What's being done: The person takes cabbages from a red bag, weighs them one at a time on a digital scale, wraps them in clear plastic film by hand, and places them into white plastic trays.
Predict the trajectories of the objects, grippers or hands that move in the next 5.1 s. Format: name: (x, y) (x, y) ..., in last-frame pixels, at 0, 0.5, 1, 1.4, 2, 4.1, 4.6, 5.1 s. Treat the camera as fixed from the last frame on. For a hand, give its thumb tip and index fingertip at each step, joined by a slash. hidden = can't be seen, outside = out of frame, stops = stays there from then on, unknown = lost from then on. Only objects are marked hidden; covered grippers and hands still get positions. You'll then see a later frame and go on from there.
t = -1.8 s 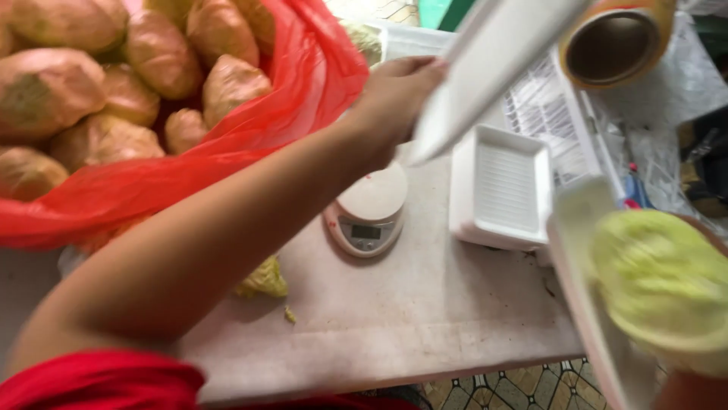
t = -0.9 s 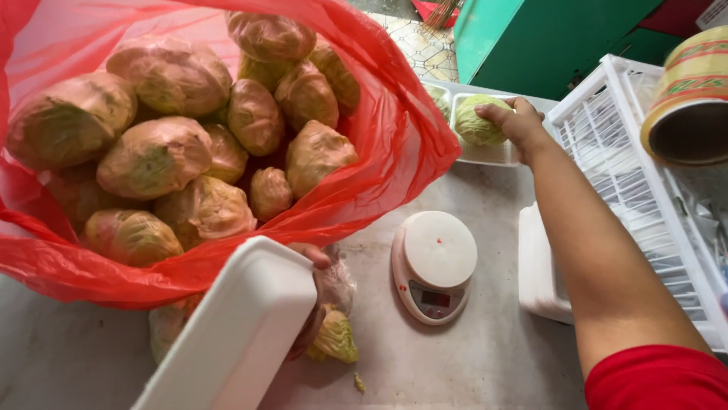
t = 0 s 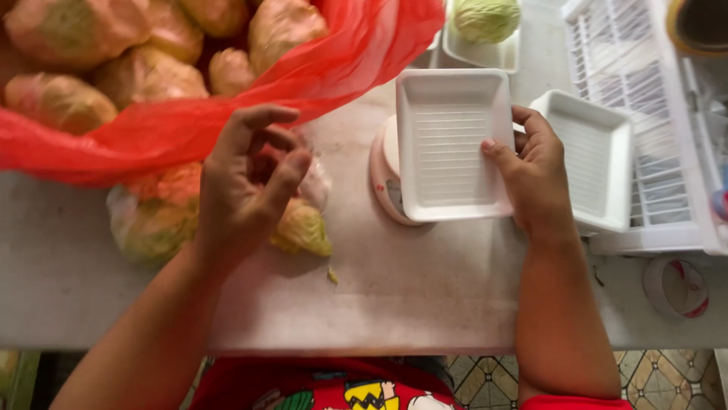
white foam tray: (455, 143) (421, 150) (414, 139) (408, 140) (516, 147) stops
round green cabbage: (59, 102) (59, 102) (59, 102) (59, 102) (59, 102) (59, 102) (228, 157) (523, 97)
left hand: (303, 154)/(294, 124) (304, 151)/(304, 144) (304, 150)/(304, 146) stops
right hand: (481, 141)/(498, 108) (435, 144)/(458, 115) (439, 197)/(420, 177) (448, 198)/(424, 184) (499, 165)/(487, 149) (293, 209)/(294, 182) (222, 175)/(222, 154) (560, 120)/(548, 56)

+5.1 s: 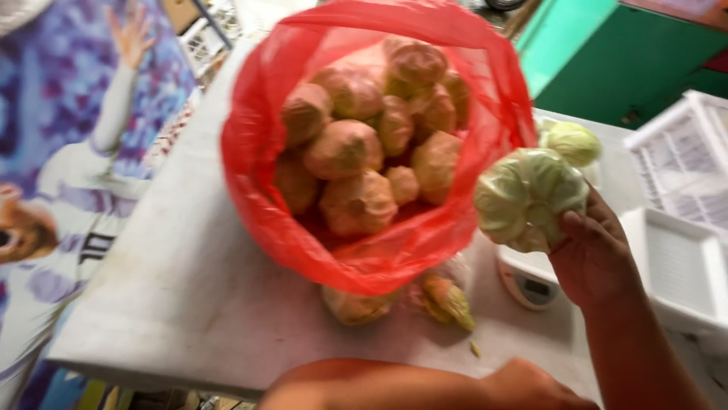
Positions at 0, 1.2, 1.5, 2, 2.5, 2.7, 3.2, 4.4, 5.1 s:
round green cabbage: (530, 199) (511, 220) (515, 222) (515, 222) (510, 221) (508, 221) (503, 235) (483, 229) (485, 254)
clear plastic film: (530, 199) (510, 215) (516, 219) (516, 219) (511, 218) (509, 218) (503, 235) (484, 229) (497, 251)
left hand: outside (446, 210)/(461, 205) (460, 219)/(471, 222) (473, 241)/(474, 234) (467, 254)/(462, 250) (468, 254)/(462, 251) (492, 266)/(463, 207) (461, 248)/(457, 206) (483, 278)/(490, 232)
right hand: (559, 216)/(547, 172) (536, 250)/(519, 223) (562, 242)/(546, 225) (570, 238)/(560, 222) (494, 248)/(525, 204) (484, 257)/(521, 200) (465, 271)/(550, 225) (504, 264)/(518, 226) (522, 245)/(515, 237)

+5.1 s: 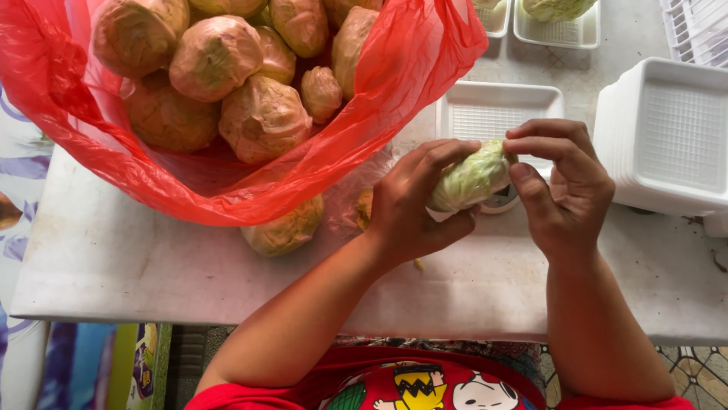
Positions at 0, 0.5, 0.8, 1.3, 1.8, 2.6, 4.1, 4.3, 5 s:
round green cabbage: (469, 177) (467, 165) (465, 164) (455, 168) (475, 227) (487, 180) (464, 199) (467, 200) (470, 224)
clear plastic film: (483, 171) (497, 164) (495, 161) (506, 180) (547, 201) (547, 181) (511, 206) (504, 205) (541, 163)
left hand: (471, 205)/(470, 149) (478, 191)/(469, 149) (472, 195)/(459, 139) (469, 197)/(451, 135) (469, 255)/(487, 197) (457, 208)/(463, 126) (476, 210)/(477, 153) (479, 219)/(475, 150) (420, 239)/(483, 182)
right hand: (517, 159)/(509, 150) (514, 154)/(515, 160) (517, 159)/(512, 169) (531, 187)/(533, 203) (597, 148)/(624, 135) (578, 169)/(557, 177) (542, 206)/(536, 179) (513, 189)/(515, 165) (590, 125)/(597, 138)

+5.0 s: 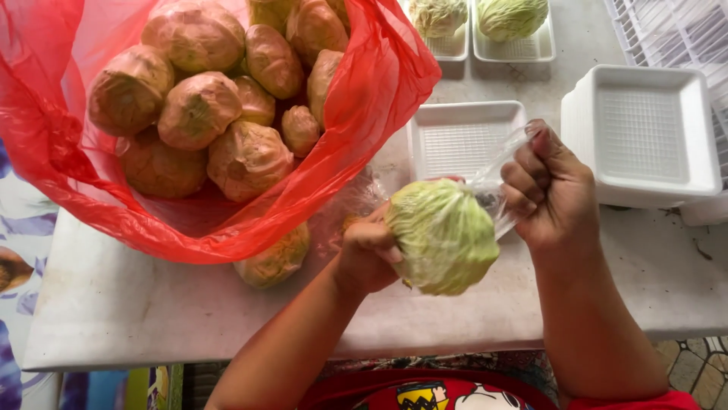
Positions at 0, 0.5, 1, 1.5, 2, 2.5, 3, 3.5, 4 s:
round green cabbage: (441, 236) (411, 195) (444, 230) (445, 204) (542, 107) (445, 141) (460, 130) stops
clear plastic film: (500, 173) (406, 125) (410, 170) (358, 181) (393, 260) (380, 263) (387, 260) (398, 241) (398, 241)
left hand: (393, 255)/(447, 196) (386, 213)/(411, 153) (408, 185)/(414, 164) (363, 179)/(366, 186) (370, 186)/(382, 216) (391, 219)/(380, 228) (383, 217)/(379, 198) (388, 199)/(397, 182) (394, 186)/(400, 172)
right hand: (541, 134)/(547, 146) (534, 169)/(514, 135) (479, 240)/(459, 185) (476, 210)/(464, 166) (559, 97)/(585, 78) (451, 112)/(468, 106) (485, 98)/(486, 97) (545, 109)/(540, 97) (544, 106)/(546, 97)

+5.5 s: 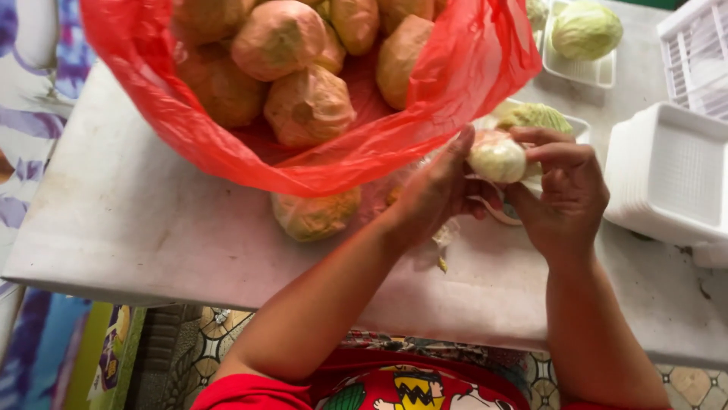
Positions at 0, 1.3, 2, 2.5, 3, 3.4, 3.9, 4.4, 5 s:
small pale cabbage: (496, 156) (495, 163) (490, 167) (516, 183) (488, 178) (447, 123) (517, 159) (506, 173) (477, 203)
clear plastic film: (496, 156) (526, 168) (529, 171) (519, 182) (486, 181) (456, 114) (502, 156) (486, 163) (484, 172)
left hand: (464, 129)/(506, 137) (505, 175)/(495, 139) (489, 157)/(491, 131) (525, 187)/(521, 176) (484, 151)/(485, 158) (443, 107)/(438, 110) (500, 158)/(504, 159) (481, 144)/(487, 150) (478, 137)/(477, 139)
right hand: (501, 175)/(534, 155) (550, 156)/(545, 164) (538, 182)/(562, 146) (518, 180)/(521, 183) (480, 215)/(479, 222) (521, 212)/(492, 223) (495, 173)/(520, 128) (479, 188)/(525, 158) (512, 191)/(524, 171)

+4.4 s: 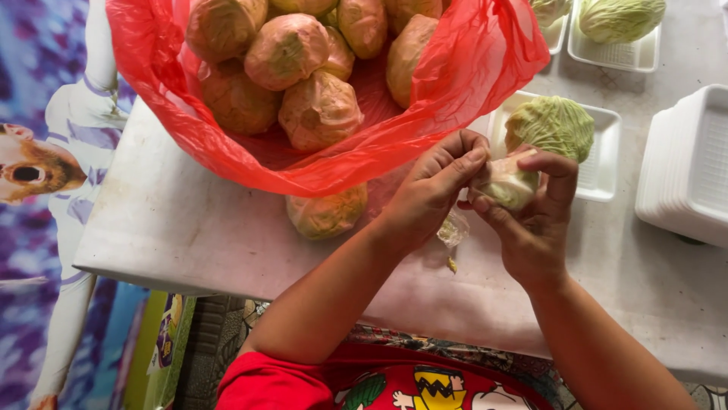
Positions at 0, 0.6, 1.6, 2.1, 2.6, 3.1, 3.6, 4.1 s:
small pale cabbage: (507, 181) (466, 215) (483, 232) (475, 200) (484, 199) (522, 180) (506, 176) (538, 165)
clear plastic film: (487, 171) (470, 184) (459, 205) (454, 176) (452, 186) (497, 174) (474, 165) (441, 120)
left hand: (479, 151)/(487, 156) (461, 148)/(464, 149) (446, 117)/(452, 123) (432, 118)/(439, 122) (415, 104)/(423, 104) (518, 209)/(499, 196) (475, 136)/(466, 155) (442, 119)/(439, 122)
right hand: (480, 196)/(530, 164) (511, 201)/(529, 178) (495, 268)/(464, 195) (454, 225)/(473, 159) (488, 225)/(496, 167) (499, 202)/(532, 158) (503, 200)/(525, 154) (564, 182)/(575, 132)

